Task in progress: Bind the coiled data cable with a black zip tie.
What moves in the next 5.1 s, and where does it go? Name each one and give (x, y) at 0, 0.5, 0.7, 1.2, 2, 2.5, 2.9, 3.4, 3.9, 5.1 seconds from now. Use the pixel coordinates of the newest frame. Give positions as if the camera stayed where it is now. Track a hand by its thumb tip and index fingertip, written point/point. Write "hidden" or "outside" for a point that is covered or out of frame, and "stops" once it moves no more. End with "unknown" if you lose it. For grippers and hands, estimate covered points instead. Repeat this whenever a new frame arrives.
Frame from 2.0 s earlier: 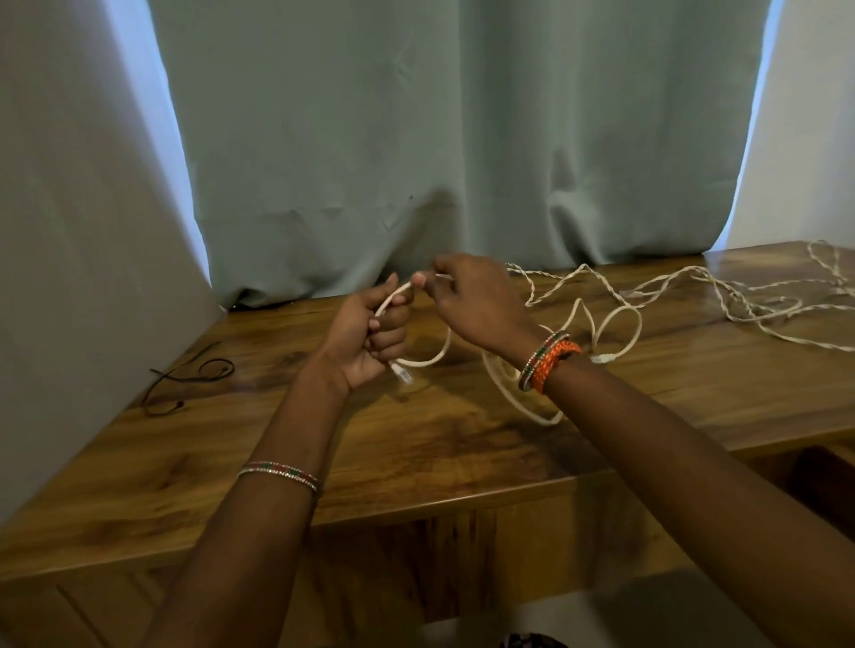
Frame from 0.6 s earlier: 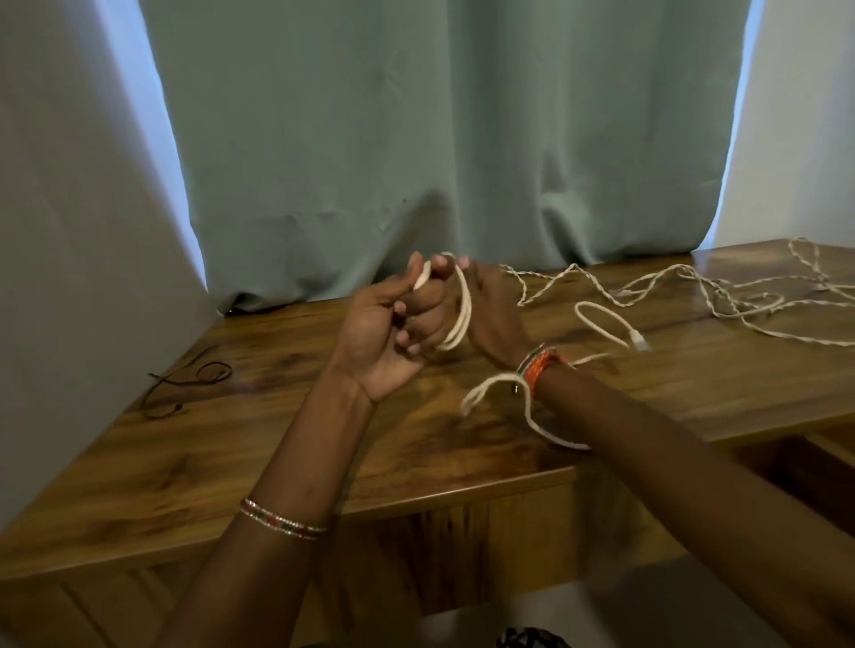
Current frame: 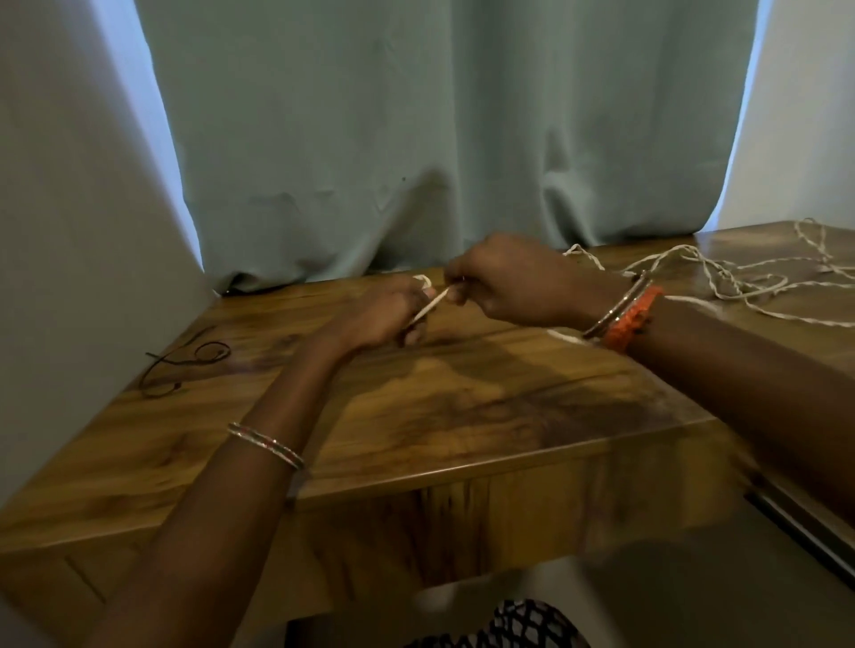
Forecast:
white data cable: (427, 305) (400, 298) (405, 295) (485, 326) (444, 313) (407, 277) (413, 313) (417, 275) (406, 327) (402, 313)
left hand: (427, 289)/(423, 315) (390, 237)/(403, 251) (410, 267)/(412, 297) (472, 272)/(478, 298) (429, 277)/(440, 291) (363, 221)/(406, 229) (422, 286)/(436, 312) (388, 221)/(406, 238) (412, 281)/(423, 305) (396, 287)/(416, 309)
right hand: (456, 284)/(453, 292) (429, 363)/(426, 345) (411, 347)/(411, 342) (463, 284)/(474, 290) (443, 230)/(447, 231) (415, 366)/(416, 375) (450, 260)/(424, 267) (438, 365)/(438, 349) (412, 329)/(412, 327) (421, 264)/(419, 271)

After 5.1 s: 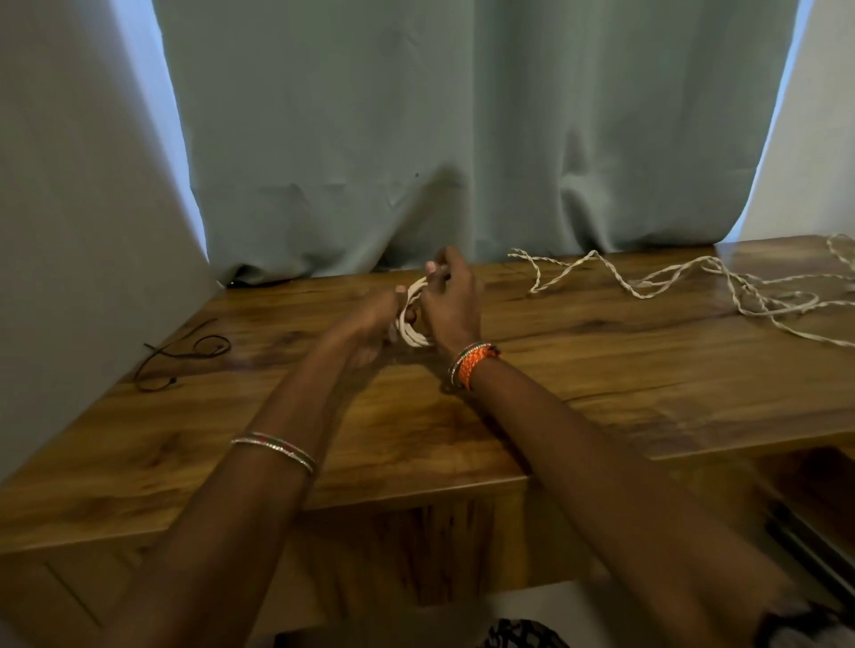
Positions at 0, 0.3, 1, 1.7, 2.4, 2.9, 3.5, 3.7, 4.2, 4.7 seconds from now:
white data cable: (410, 315) (377, 314) (311, 308) (293, 307) (322, 292) (339, 285) (336, 280) (313, 293) (344, 322) (347, 327)
black zip tie: hidden hidden (348, 326) (296, 301) (316, 305) (324, 292) (320, 279) (309, 292) (343, 300) (344, 304)
left hand: (404, 288)/(424, 312) (374, 273)/(379, 308) (283, 284)/(283, 298) (261, 285)/(263, 302) (295, 270)/(290, 276) (319, 276)/(315, 283) (313, 253)/(324, 276) (292, 260)/(303, 276) (333, 263)/(350, 278) (330, 271)/(351, 291)
right hand: (432, 265)/(430, 272) (387, 262)/(385, 271) (349, 318)/(339, 310) (318, 299)/(322, 292) (326, 313)/(327, 323) (327, 294)/(327, 308) (326, 289)/(315, 292) (325, 288)/(316, 297) (354, 270)/(343, 273) (350, 279)/(343, 282)

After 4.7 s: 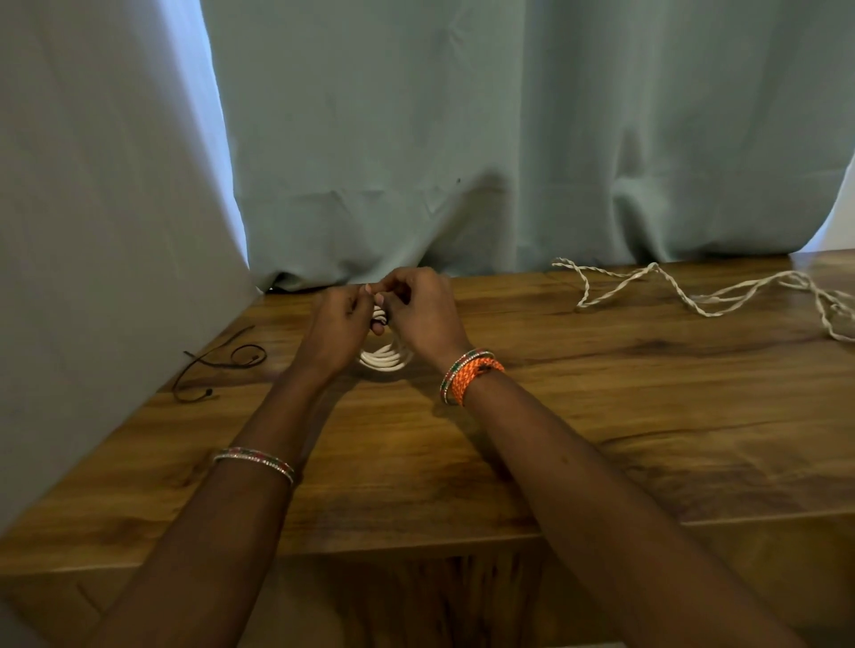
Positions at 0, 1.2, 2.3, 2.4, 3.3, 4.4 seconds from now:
white data cable: (383, 343) (376, 323) (387, 333) (391, 334) (398, 341) (395, 345)
black zip tie: (381, 319) (369, 327) (383, 303) (387, 308) (398, 311) (396, 318)
left hand: (368, 284)/(388, 306) (351, 283)/(353, 289) (375, 278)/(379, 291) (378, 279)/(384, 293) (389, 295)/(393, 300) (380, 301)/(391, 303)
right hand: (388, 293)/(381, 296) (402, 298)/(389, 297) (392, 278)/(393, 286) (395, 278)/(396, 284) (409, 286)/(401, 292) (402, 291)/(398, 292)

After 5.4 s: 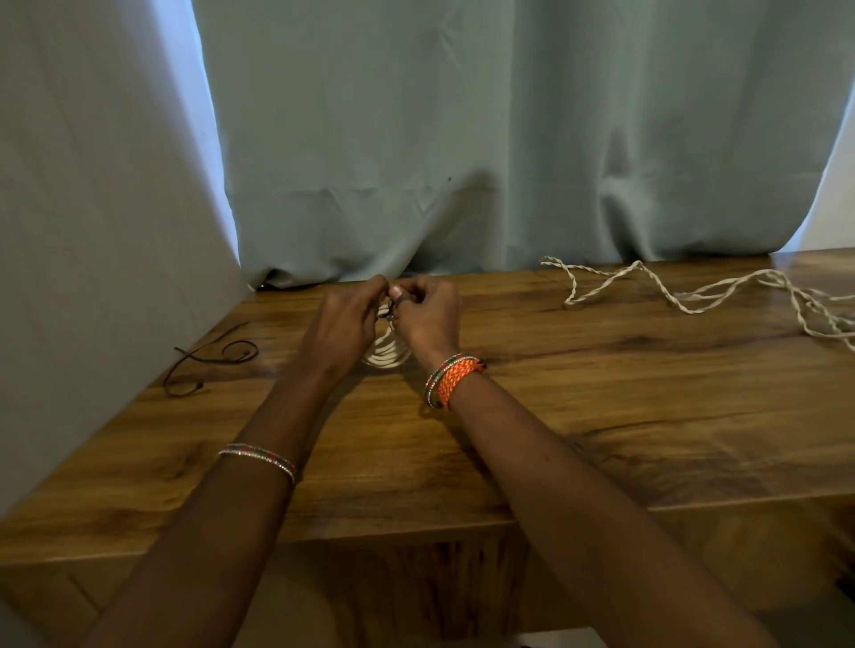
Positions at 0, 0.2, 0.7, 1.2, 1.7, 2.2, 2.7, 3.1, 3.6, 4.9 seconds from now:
white data cable: (387, 341) (383, 342) (387, 345) (393, 342) (406, 329) (402, 334) (412, 323) (415, 327) (407, 331) (389, 328)
black zip tie: (389, 311) (383, 311) (390, 309) (400, 290) (409, 290) (410, 302) (424, 286) (435, 273) (421, 288) (404, 287)
left hand: (375, 298)/(386, 297) (370, 294)/(379, 299) (382, 290)/(390, 298) (401, 296)/(408, 291) (412, 306)/(410, 287) (416, 315)/(411, 293) (423, 278)/(428, 270) (427, 286)/(431, 281) (418, 302)/(420, 283) (402, 282)/(401, 275)
right hand: (395, 288)/(390, 290) (391, 291)/(383, 295) (395, 296)/(397, 296) (408, 287)/(416, 270) (417, 276)/(414, 271) (400, 290)/(408, 282) (424, 280)/(425, 265) (437, 271)/(435, 269) (431, 278)/(427, 278) (399, 270)/(401, 266)

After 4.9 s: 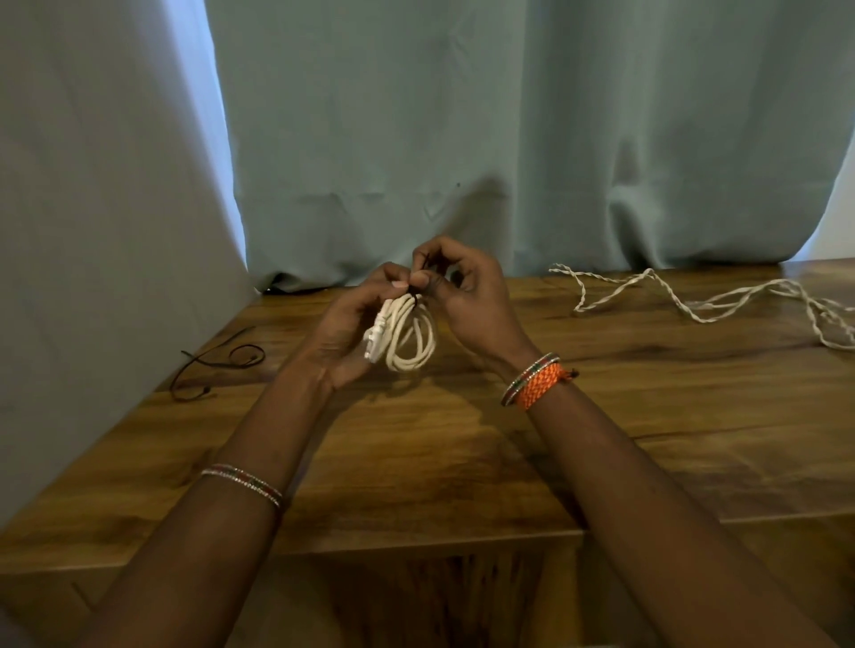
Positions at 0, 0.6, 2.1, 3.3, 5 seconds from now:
white data cable: (401, 334) (397, 336) (408, 380) (406, 414) (407, 455)
black zip tie: (415, 293) (430, 281) (434, 344) (438, 385) (447, 436)
left hand: (415, 287)/(413, 281) (416, 288)/(432, 310) (428, 359)/(436, 357) (434, 408)/(443, 399) (446, 453)/(444, 443)
right hand: (411, 276)/(414, 271) (415, 278)/(419, 275) (446, 330)/(428, 338) (467, 371)/(435, 374) (459, 417)/(438, 385)

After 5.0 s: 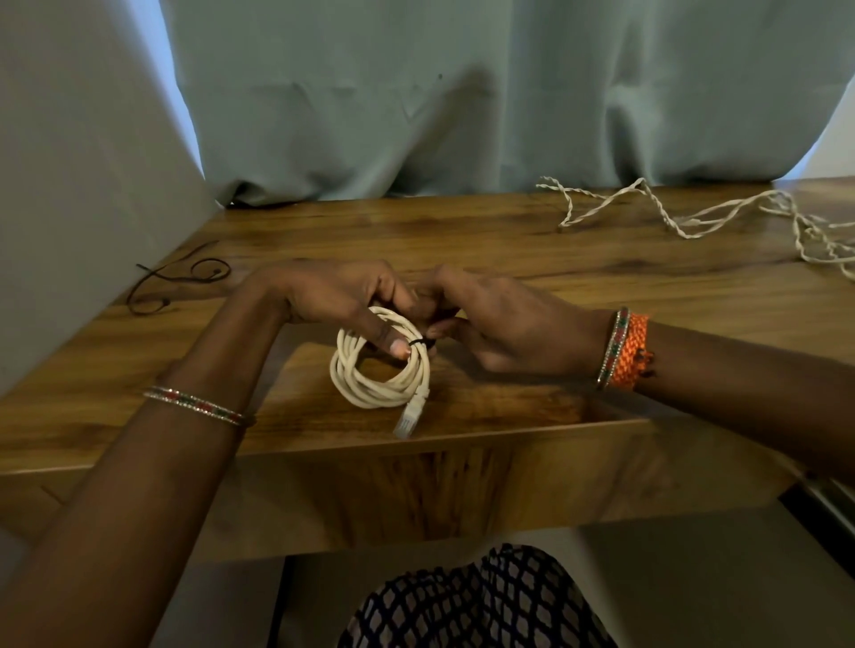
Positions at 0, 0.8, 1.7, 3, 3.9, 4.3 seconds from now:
white data cable: (381, 361) (394, 317) (406, 297) (418, 294) (413, 289) (412, 290)
black zip tie: (422, 342) (429, 285) (428, 259) (435, 256) (425, 246) (427, 249)
left hand: (420, 357)/(420, 351) (419, 302)/(434, 291) (429, 274)/(435, 263) (431, 271)/(442, 254) (427, 263)/(435, 246) (426, 269)/(438, 248)
right hand: (434, 323)/(413, 290) (414, 296)/(452, 217) (426, 265)/(441, 198) (440, 249)/(422, 232) (427, 244)/(428, 248) (436, 242)/(424, 228)

